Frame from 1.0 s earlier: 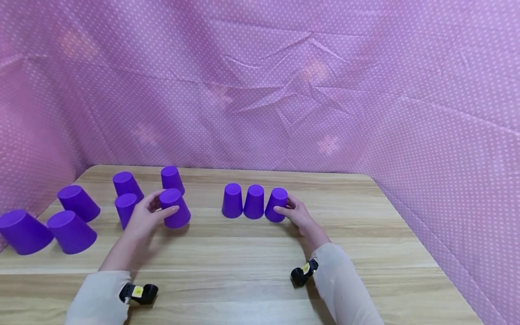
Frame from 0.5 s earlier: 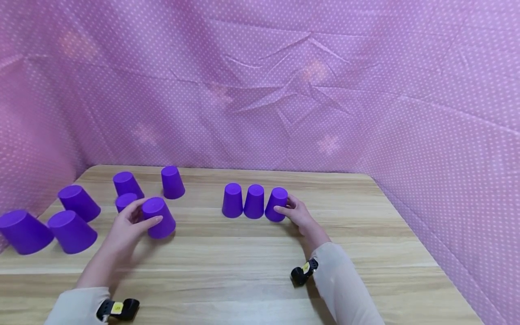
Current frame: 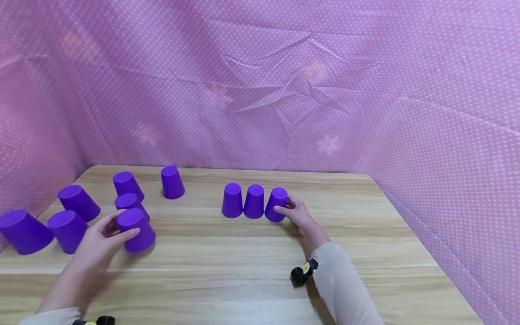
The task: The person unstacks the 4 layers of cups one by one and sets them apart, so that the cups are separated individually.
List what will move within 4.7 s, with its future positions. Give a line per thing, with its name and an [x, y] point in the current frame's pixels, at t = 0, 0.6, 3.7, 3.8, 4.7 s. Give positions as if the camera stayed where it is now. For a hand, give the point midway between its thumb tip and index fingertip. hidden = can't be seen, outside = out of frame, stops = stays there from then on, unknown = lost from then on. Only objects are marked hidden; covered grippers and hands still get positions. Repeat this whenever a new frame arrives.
purple plastic cup: [137, 230] [94, 245] [16, 271] stops
left hand: [131, 219] [86, 234] unknown

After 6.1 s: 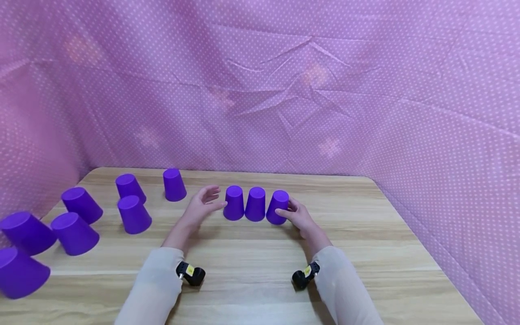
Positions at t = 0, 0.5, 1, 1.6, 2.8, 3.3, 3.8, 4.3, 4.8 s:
purple plastic cup: [234, 203] [234, 203] [234, 203] [232, 203] [210, 205] [191, 212] [165, 222] [141, 238] [118, 248]
left hand: [219, 194] [228, 195] [232, 196] [230, 195] [206, 196] [186, 204] [159, 214] [135, 227] [114, 238]

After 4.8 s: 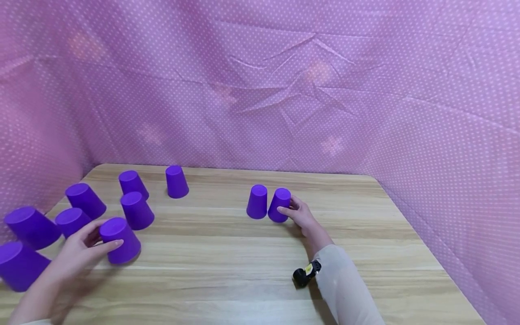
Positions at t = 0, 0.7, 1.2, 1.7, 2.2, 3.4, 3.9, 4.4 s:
purple plastic cup: [120, 241] [106, 248] stops
left hand: [116, 231] [102, 239] [99, 241] [98, 238] [97, 224] [154, 198] [179, 196] [203, 195]

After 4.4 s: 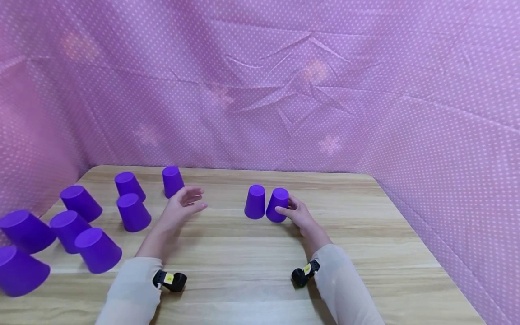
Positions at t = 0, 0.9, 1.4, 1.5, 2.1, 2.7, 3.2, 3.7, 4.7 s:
purple plastic cup: [255, 202] [255, 202] [255, 202] [255, 201] [255, 202] [250, 200] [236, 198] [221, 198] [189, 219]
left hand: [200, 196] [233, 194] [247, 195] [249, 195] [255, 194] [248, 191] [233, 189] [216, 190] [186, 209]

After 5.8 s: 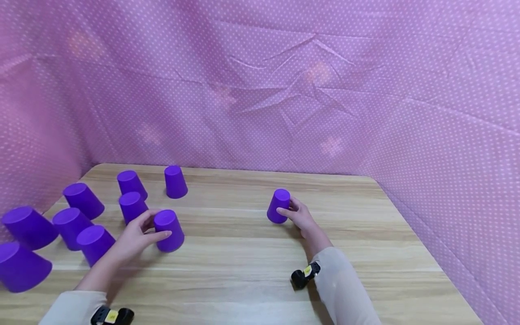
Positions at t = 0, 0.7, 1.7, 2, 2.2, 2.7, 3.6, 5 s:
purple plastic cup: [279, 206] [279, 206] [274, 201] [261, 195] [250, 191] [220, 187] [198, 196] [200, 200]
right hand: [276, 202] [277, 202] [273, 196] [260, 191] [248, 186] [216, 182] [193, 191] [194, 196]

